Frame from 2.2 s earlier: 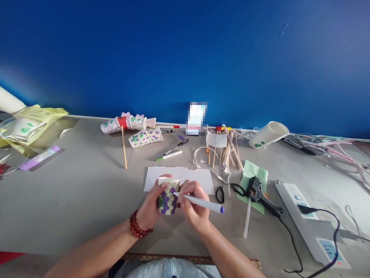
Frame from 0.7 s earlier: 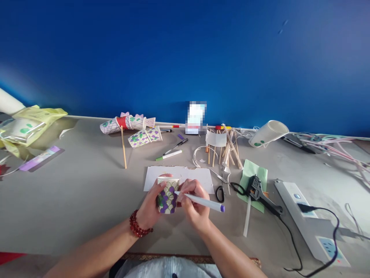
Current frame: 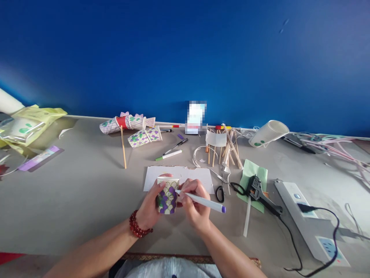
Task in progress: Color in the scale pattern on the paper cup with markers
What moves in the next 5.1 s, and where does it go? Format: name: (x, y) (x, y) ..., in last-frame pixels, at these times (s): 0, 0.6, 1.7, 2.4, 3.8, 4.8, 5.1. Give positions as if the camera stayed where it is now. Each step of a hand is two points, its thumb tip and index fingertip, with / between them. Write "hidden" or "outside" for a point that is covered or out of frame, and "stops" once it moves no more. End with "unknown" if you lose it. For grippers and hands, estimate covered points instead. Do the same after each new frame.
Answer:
white marker with purple end: (201, 201) (208, 195) (206, 198) (199, 207) stops
left hand: (169, 183)/(171, 178) (163, 178)/(175, 172) (161, 176)/(176, 177) (163, 178)/(173, 177) stops
right hand: (184, 191)/(185, 199) (191, 184)/(190, 188) (189, 189)/(188, 194) (179, 196)/(181, 202) stops

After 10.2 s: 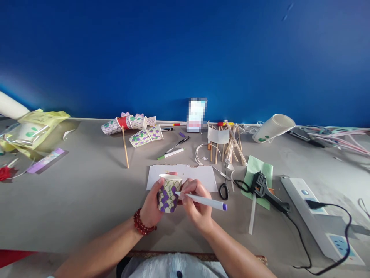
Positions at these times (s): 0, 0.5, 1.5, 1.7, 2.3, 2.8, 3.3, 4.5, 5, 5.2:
white marker with purple end: (202, 200) (202, 200) (201, 201) (200, 201) (201, 200) (201, 199) (207, 193) (206, 190) (205, 190) (203, 201)
right hand: (183, 192)/(185, 198) (184, 191)/(185, 197) (182, 191)/(183, 198) (182, 192)/(183, 199) (182, 193)/(184, 199) (184, 191)/(185, 197) (191, 184)/(191, 190) (189, 183)/(190, 188) (189, 184)/(190, 190) (183, 193)/(184, 197)

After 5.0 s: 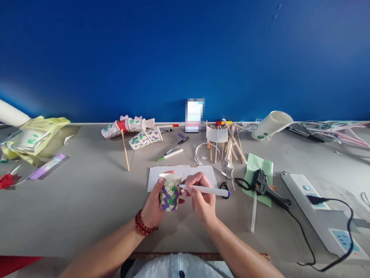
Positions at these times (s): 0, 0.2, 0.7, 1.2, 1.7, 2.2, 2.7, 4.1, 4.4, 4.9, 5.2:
white marker with purple end: (205, 190) (203, 201) (202, 205) (201, 203) (200, 203) (201, 202) (202, 200) (203, 197) (203, 198) (201, 201) (201, 201)
right hand: (189, 184)/(190, 190) (184, 194)/(185, 197) (181, 196)/(182, 200) (181, 193)/(183, 198) (181, 194)/(183, 199) (182, 192)/(184, 198) (183, 191)/(185, 197) (185, 190)/(186, 196) (185, 190)/(186, 197) (182, 194)/(185, 199) (181, 195)/(184, 200)

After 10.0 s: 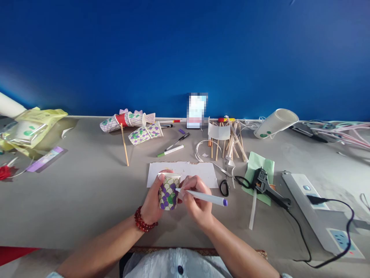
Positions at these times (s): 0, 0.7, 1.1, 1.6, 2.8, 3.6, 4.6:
white marker with purple end: (202, 196) (201, 197) (201, 197) (201, 197) (200, 196) (203, 195) (209, 188)
left hand: (163, 173)/(171, 174) (164, 173)/(172, 175) (164, 173)/(172, 175) (165, 173)/(172, 175) (165, 173)/(171, 175) (164, 173)/(171, 174) (161, 167)/(180, 171)
right hand: (184, 187)/(185, 194) (183, 190)/(184, 196) (182, 191)/(184, 196) (183, 191)/(184, 196) (181, 187)/(183, 191) (184, 186)/(185, 193) (189, 175)/(181, 173)

